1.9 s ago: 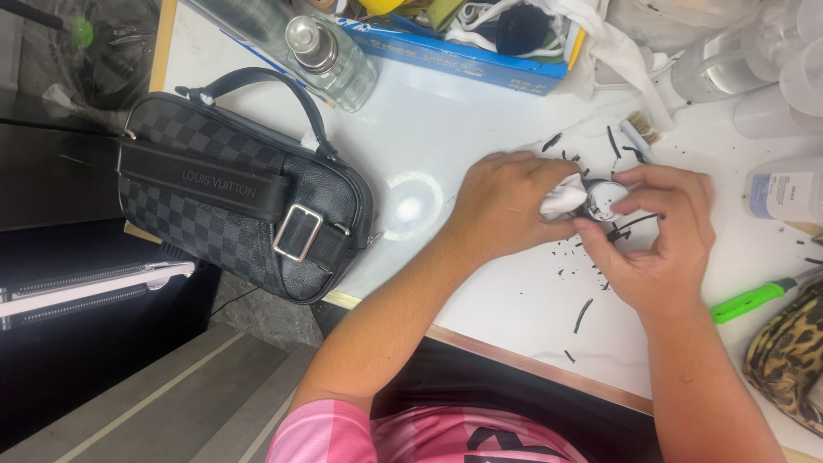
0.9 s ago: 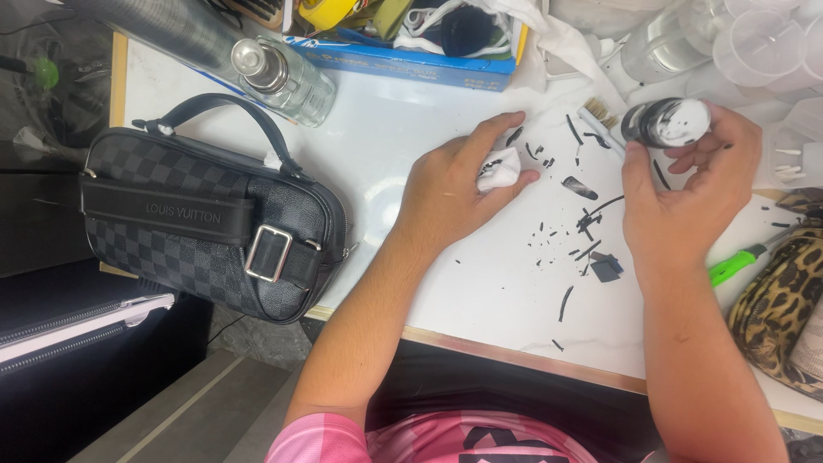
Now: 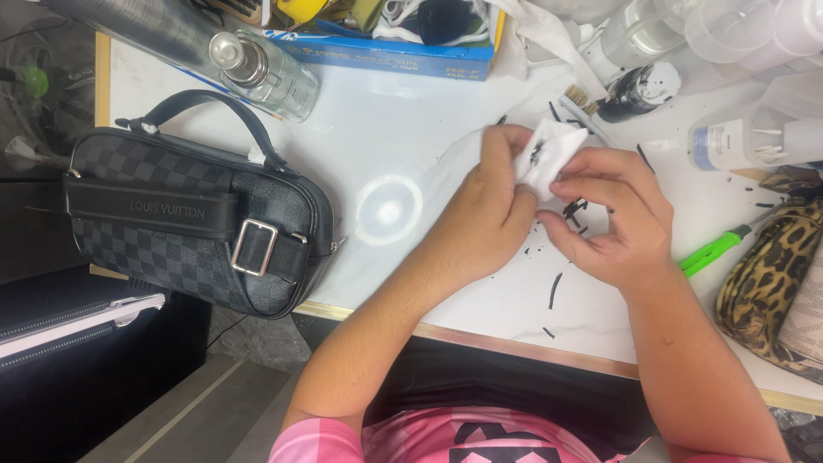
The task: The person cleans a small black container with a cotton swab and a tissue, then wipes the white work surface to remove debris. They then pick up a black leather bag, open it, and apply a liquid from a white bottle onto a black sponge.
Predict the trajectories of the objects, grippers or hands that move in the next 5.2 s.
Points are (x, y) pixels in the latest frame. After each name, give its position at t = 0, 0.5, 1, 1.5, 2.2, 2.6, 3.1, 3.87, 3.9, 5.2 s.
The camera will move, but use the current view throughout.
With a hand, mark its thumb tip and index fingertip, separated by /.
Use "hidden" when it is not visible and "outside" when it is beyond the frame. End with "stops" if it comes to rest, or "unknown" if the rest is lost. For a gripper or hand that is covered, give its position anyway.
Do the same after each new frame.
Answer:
crumpled white tissue with cotton swabs: (549, 154) (576, 154) (579, 156) (579, 153) (554, 185) (519, 166) (505, 105) (514, 120) (502, 117) (491, 146)
left hand: (526, 186)/(526, 130) (582, 189)/(582, 167) (576, 184)/(567, 136) (601, 279)/(610, 252) (467, 93)/(467, 107) (443, 81)/(448, 101) (426, 72)/(433, 97) stops
right hand: (547, 209)/(570, 186) (573, 185)/(607, 159) (588, 194)/(606, 161) (593, 166)/(597, 156) (581, 198)/(567, 191) (552, 183)/(525, 165) (525, 132)/(512, 108) (545, 132)/(514, 112) (539, 137)/(507, 117) (515, 168)/(497, 153)

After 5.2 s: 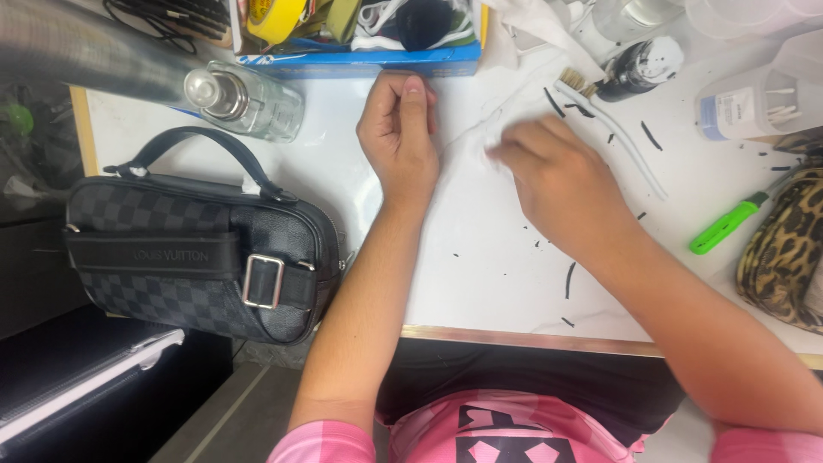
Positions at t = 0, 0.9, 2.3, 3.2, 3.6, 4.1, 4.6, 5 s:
crumpled white tissue with cotton swabs: (495, 148) (527, 201) (709, 175) (751, 176) (744, 170) (746, 168) (745, 167) (739, 167)
white toothbrush with tan bristles: (617, 131) (617, 131) (504, 118) (453, 101) stops
pile of black scraps: (599, 224) (599, 224) (599, 224) (599, 224) (607, 236) (612, 238) (607, 231) (604, 222)
left hand: (415, 83)/(427, 106) (414, 84)/(427, 107) (465, 134)/(468, 117) (596, 233)/(605, 216) (596, 249)/(593, 239) (598, 239)/(594, 230) (599, 231)/(597, 226) (595, 244)/(609, 231)
right hand: (523, 167)/(502, 154) (560, 215)/(535, 201) (719, 192)/(737, 175) (757, 196)/(791, 180) (752, 189)/(782, 176) (753, 187)/(781, 173) (748, 184)/(776, 171) (744, 185)/(772, 172)

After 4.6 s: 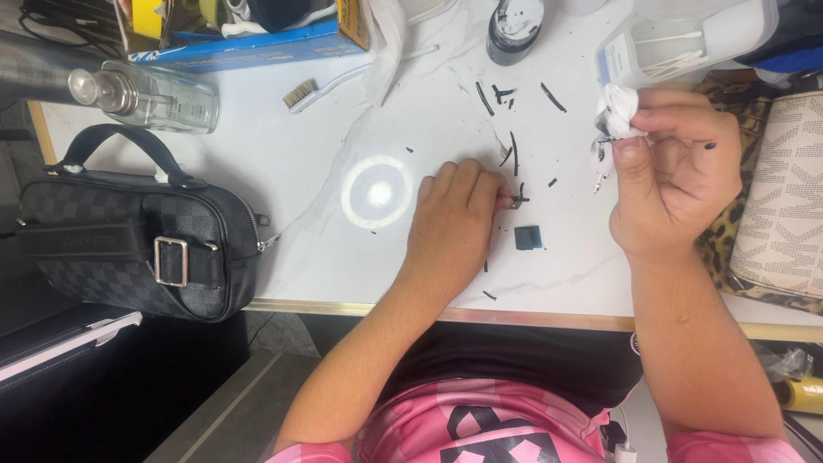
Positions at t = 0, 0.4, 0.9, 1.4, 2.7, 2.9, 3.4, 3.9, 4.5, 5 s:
crumpled white tissue with cotton swabs: (617, 114) (613, 115) (609, 117) (608, 117) (582, 108) (590, 104) (623, 99) (625, 103) (605, 102) (592, 106)
small metal blade: hidden hidden (514, 217) hidden (391, 98) stops
pile of black scraps: (516, 198) (509, 188) (505, 178) (505, 178) (505, 178) (507, 184) (521, 167) (513, 165) (469, 226) (469, 226)
left hand: (501, 197)/(497, 192) (493, 211)/(502, 195) (495, 217)/(491, 209) (497, 229)/(496, 205) (457, 115)/(467, 77) (498, 140)/(516, 104) (509, 173)/(539, 161) (495, 210)/(515, 198) (435, 192)/(428, 143) (489, 230)/(500, 155)
right hand: (621, 134)/(650, 116) (619, 135)/(648, 118) (614, 138)/(642, 121) (614, 137)/(642, 120) (590, 119)/(596, 110) (600, 117)/(609, 111) (627, 121)/(647, 107) (629, 118)/(648, 107) (615, 125)/(632, 109) (603, 119)/(619, 108)

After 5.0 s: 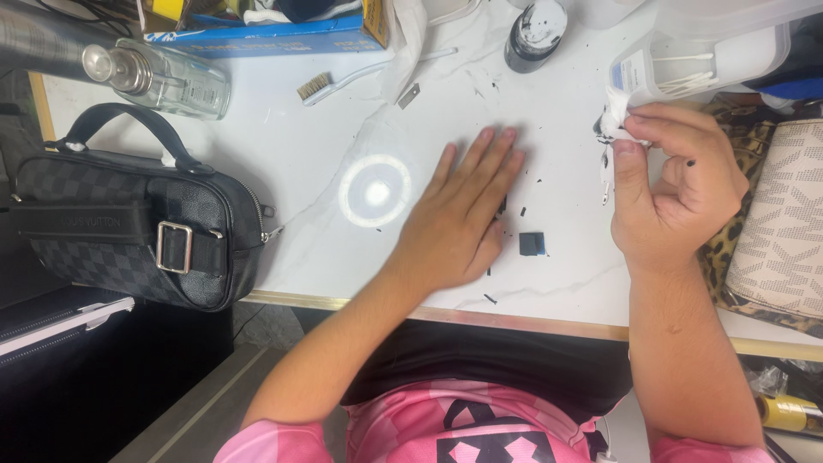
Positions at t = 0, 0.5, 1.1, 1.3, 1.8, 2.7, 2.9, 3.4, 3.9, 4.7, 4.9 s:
crumpled white tissue with cotton swabs: (613, 118) (544, 137) (510, 148) (485, 191) (481, 237) (487, 203) (456, 300) (502, 179) (483, 188) (545, 159) (550, 166)
small black and blue sponge square: (531, 243) (531, 243) (491, 262) (389, 234) (422, 280) (401, 266) (378, 252) (412, 287) (462, 359) (480, 264) (475, 278)
pile of black scraps: (483, 226) (483, 226) (483, 226) (461, 247) (459, 300) (460, 319) (460, 319) (460, 319) hidden hidden hidden
left hand: (497, 233)/(516, 159) (425, 266)/(434, 241) (489, 278)/(481, 243) (396, 253)/(381, 222) (419, 293)/(411, 261) (399, 283)/(388, 254) (381, 268)/(368, 239) (412, 306)/(405, 277) (455, 384)/(453, 356) (477, 266)/(464, 257) (484, 264)/(466, 253)
right hand: (623, 132)/(639, 123) (561, 154)/(559, 142) (531, 167)/(516, 159) (510, 210)/(487, 199) (506, 262)/(486, 248) (507, 228)/(488, 213) (488, 320)/(460, 303) (515, 211)/(501, 199) (500, 207)/(484, 192) (556, 175)/(558, 170) (559, 178)/(567, 173)

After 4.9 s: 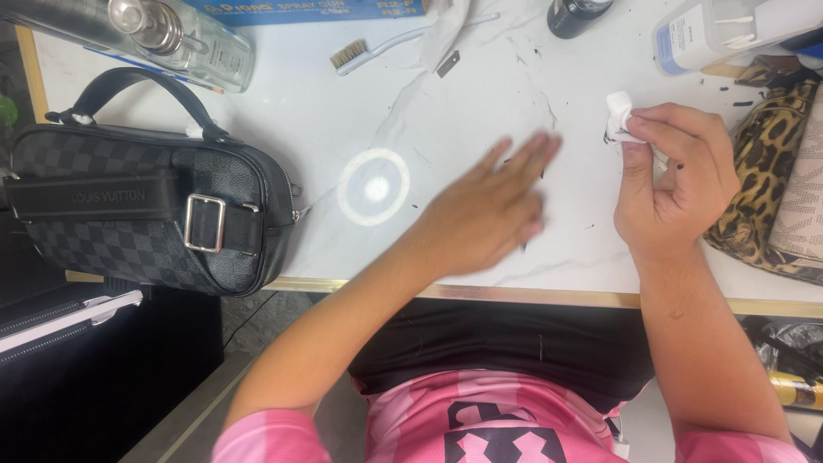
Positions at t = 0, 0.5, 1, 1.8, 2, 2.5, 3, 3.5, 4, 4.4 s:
crumpled white tissue with cotton swabs: (620, 118) (605, 117) (607, 114) (604, 117) (602, 118) (601, 120) (617, 113) stops
small black and blue sponge square: (523, 244) (478, 139) (437, 91) stops
left hand: (540, 226)/(516, 219) (493, 151)/(478, 134) (492, 159)/(490, 146) (505, 167)/(509, 148) (506, 165)/(507, 151) (499, 214)/(507, 191) (570, 312)/(546, 195) (555, 336)/(552, 216) (500, 165)/(503, 151) (504, 214)/(514, 192)

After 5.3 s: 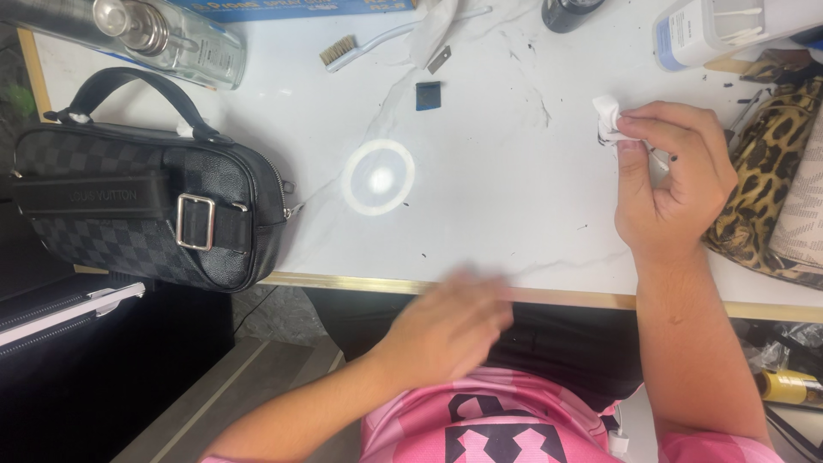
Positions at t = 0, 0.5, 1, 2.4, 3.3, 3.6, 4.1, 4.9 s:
crumpled white tissue with cotton swabs: (607, 118) (603, 123) (632, 133) (587, 159) (575, 178) outside hidden hidden
small black and blue sponge square: (428, 95) (428, 95) (428, 95) (428, 95) (428, 95) (428, 95) (428, 95) (438, 77)
left hand: (491, 349)/(504, 329) (486, 277)/(491, 259) (564, 360)/(569, 306) (582, 200)/(583, 134) (560, 185)/(571, 157) outside outside (436, 66)/(424, 56)
right hand: (627, 132)/(627, 131) (623, 132)/(628, 124) (647, 143)/(666, 127) (595, 173)/(605, 156) (607, 184)/(586, 155) (583, 182)/(572, 166) (618, 158)/(597, 194) (635, 144)/(661, 134)

